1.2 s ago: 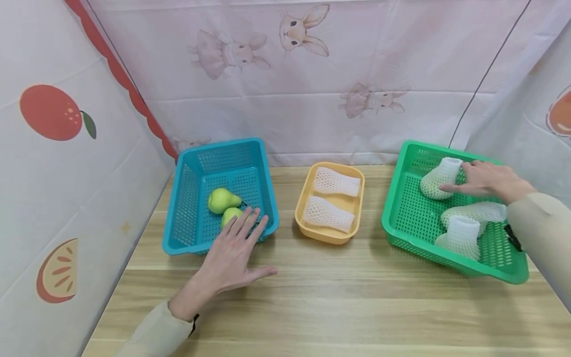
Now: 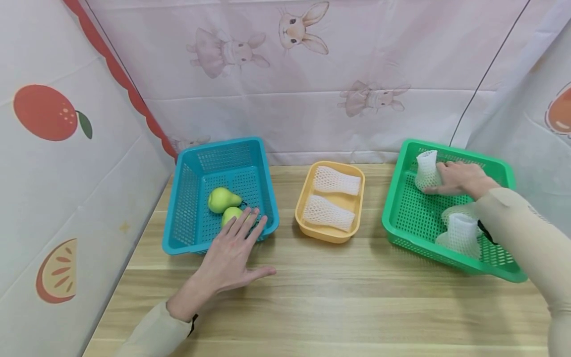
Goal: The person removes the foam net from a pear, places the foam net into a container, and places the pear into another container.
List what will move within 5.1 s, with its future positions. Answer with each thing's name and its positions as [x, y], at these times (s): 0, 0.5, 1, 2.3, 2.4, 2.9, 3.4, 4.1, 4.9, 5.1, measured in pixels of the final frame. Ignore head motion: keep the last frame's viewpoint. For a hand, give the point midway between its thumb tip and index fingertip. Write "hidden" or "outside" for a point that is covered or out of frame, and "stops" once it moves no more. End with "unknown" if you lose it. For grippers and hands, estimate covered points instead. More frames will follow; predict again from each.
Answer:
green pear: [428, 180] [425, 179] [424, 179] [437, 166] [436, 166] [434, 166] [429, 167] [411, 181] [385, 204] [376, 215]
white foam net sleeve: [427, 172] [420, 171] [419, 171] [430, 159] [429, 159] [427, 159] [423, 160] [406, 173] [380, 196] [368, 206]
right hand: [428, 178] [423, 180] [423, 177] [439, 168] [438, 168] [436, 170] [430, 171] [411, 182] [384, 203] [374, 212]

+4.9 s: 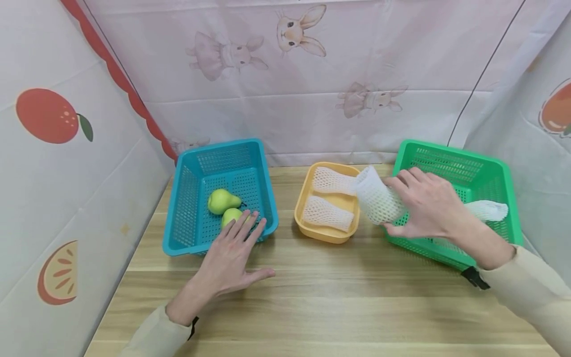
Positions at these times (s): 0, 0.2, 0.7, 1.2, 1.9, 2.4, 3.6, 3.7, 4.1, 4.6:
green pear: [383, 204] [373, 215] [354, 238] [344, 262] [340, 274] [342, 275] [339, 268] [338, 266] [331, 257] [323, 252]
white foam net sleeve: [377, 196] [366, 206] [348, 230] [337, 254] [333, 267] [335, 268] [333, 260] [332, 257] [327, 249] [321, 246]
left hand: [267, 245] [268, 244] [267, 245] [267, 246] [268, 246] [267, 247] [272, 248] [273, 249] [279, 250] [291, 248]
right hand: [382, 203] [371, 212] [353, 236] [341, 258] [336, 270] [338, 272] [336, 263] [335, 261] [331, 255] [325, 250]

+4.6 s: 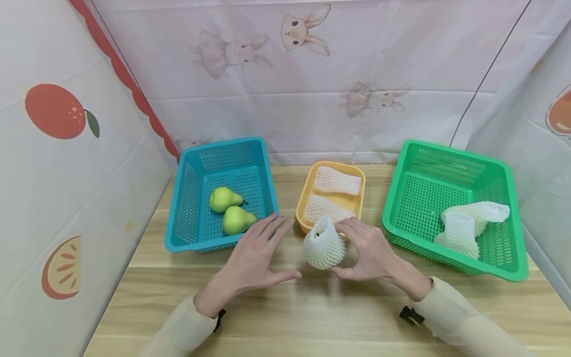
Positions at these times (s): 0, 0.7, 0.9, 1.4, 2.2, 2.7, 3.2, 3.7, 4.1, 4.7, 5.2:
green pear: [325, 251] [317, 250] [316, 249] [311, 252] [309, 253] [307, 253] [308, 251] [311, 249] [314, 248] stops
left hand: [293, 247] [309, 249] [309, 249] [307, 252] [305, 254] [300, 252] [300, 248] [301, 247] [303, 245] stops
right hand: [326, 249] [319, 248] [318, 248] [316, 253] [319, 252] [329, 248] [320, 243] [313, 240] [308, 242] stops

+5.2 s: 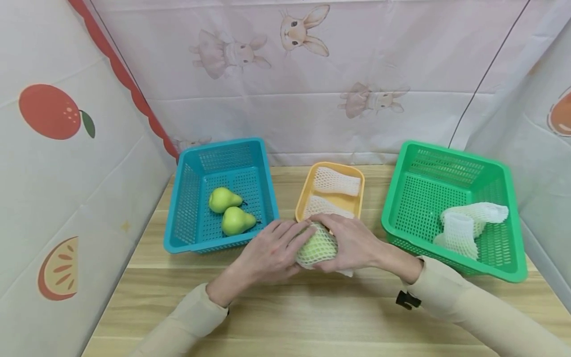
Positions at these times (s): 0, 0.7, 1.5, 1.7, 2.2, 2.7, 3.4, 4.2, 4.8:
green pear: [317, 247] [322, 245] [320, 250] [321, 250] [318, 249] [317, 248] [316, 246] [311, 242] [305, 240]
left hand: [307, 244] [291, 242] [299, 245] [300, 246] [301, 246] [303, 247] [302, 247] [298, 244] [293, 243]
right hand: [307, 241] [317, 244] [314, 249] [314, 248] [313, 245] [311, 245] [314, 244] [323, 244] [331, 244]

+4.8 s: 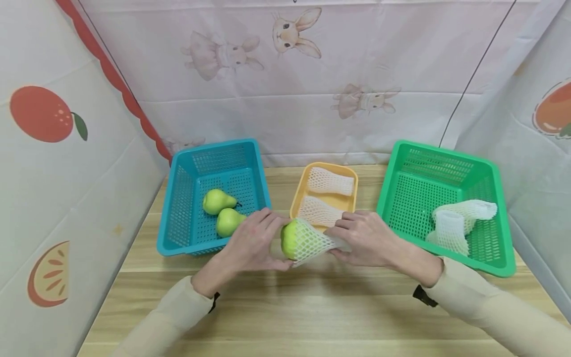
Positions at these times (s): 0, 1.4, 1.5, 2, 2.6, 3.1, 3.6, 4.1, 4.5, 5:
green pear: [300, 240] [282, 237] [281, 237] [281, 239] [281, 240] stops
white foam net sleeve: [316, 242] [334, 212] [333, 208] [331, 191] [328, 182] [322, 185] [319, 189] [320, 187] [324, 188] [328, 185]
left hand: [288, 243] [269, 240] [268, 240] [268, 242] stops
right hand: [325, 244] [344, 210] [345, 206] [342, 188] [336, 183] [327, 185] [323, 186] [326, 189] [329, 192] [330, 186]

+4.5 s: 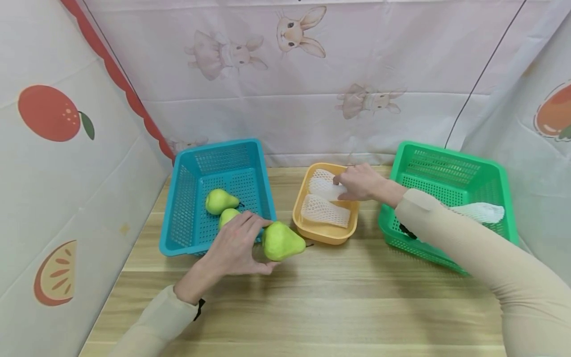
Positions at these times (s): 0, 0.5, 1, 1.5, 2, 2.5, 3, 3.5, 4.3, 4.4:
green pear: [282, 242] [279, 241] [271, 236] [264, 228] [252, 220] [244, 207] [241, 198] [243, 197] [245, 200] [246, 202]
white foam net sleeve: [327, 188] [331, 186] [339, 191] stops
left hand: [270, 245] [267, 245] [260, 239] [253, 231] [242, 221] [235, 210] [234, 199] [237, 197] [241, 199] [241, 200]
right hand: [332, 193] [334, 187] [338, 179] [347, 192] [355, 208] [357, 220] [362, 226] [364, 228] stops

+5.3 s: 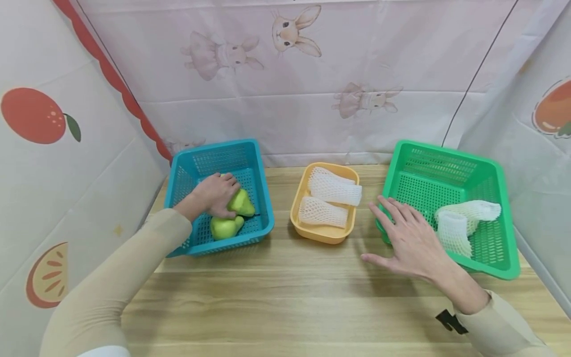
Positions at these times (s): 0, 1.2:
right hand: [361, 230] [375, 225]

